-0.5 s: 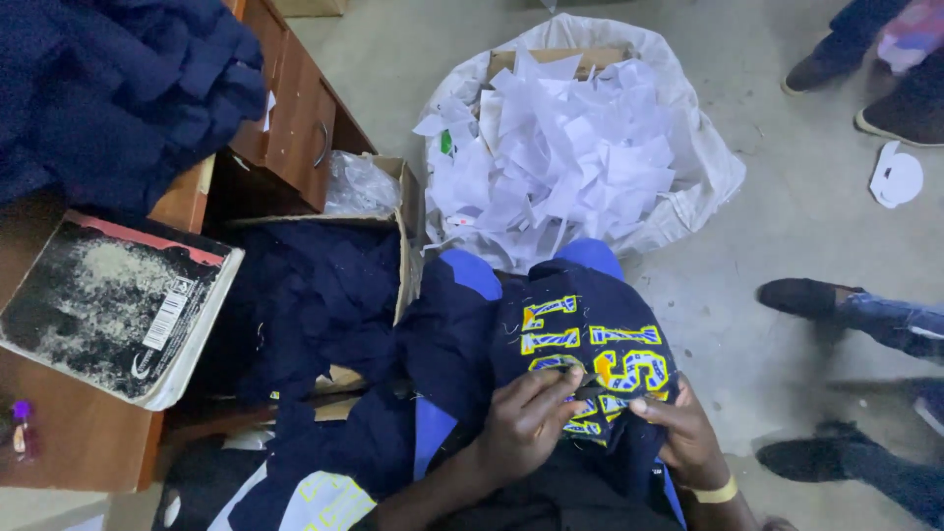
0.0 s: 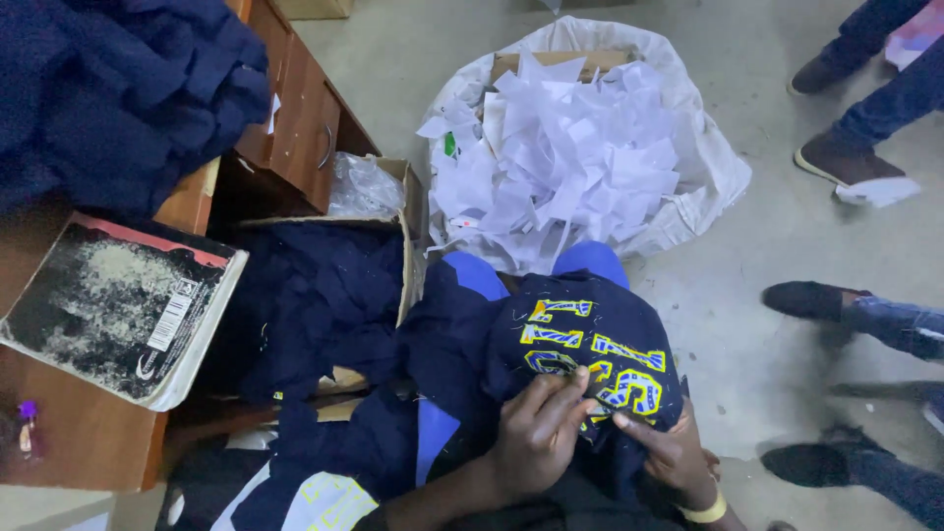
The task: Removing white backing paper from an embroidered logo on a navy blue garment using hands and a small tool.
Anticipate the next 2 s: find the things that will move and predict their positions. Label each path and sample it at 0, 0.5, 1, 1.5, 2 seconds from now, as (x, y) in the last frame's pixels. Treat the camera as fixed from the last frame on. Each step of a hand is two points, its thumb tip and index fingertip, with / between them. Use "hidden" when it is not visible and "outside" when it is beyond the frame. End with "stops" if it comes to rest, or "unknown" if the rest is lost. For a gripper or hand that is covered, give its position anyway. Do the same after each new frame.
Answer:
navy garment with yellow embroidered logo: (575, 357) (573, 359) (576, 364) (615, 357) (540, 370)
left hand: (590, 400)/(586, 374) (599, 412)/(593, 381) (587, 399)/(579, 364) (457, 301)/(465, 296) (366, 329)/(376, 312)
right hand: (612, 418)/(618, 378) (617, 396)/(614, 360) (641, 389)/(632, 369) (623, 402)/(635, 368) (568, 381)/(554, 369)

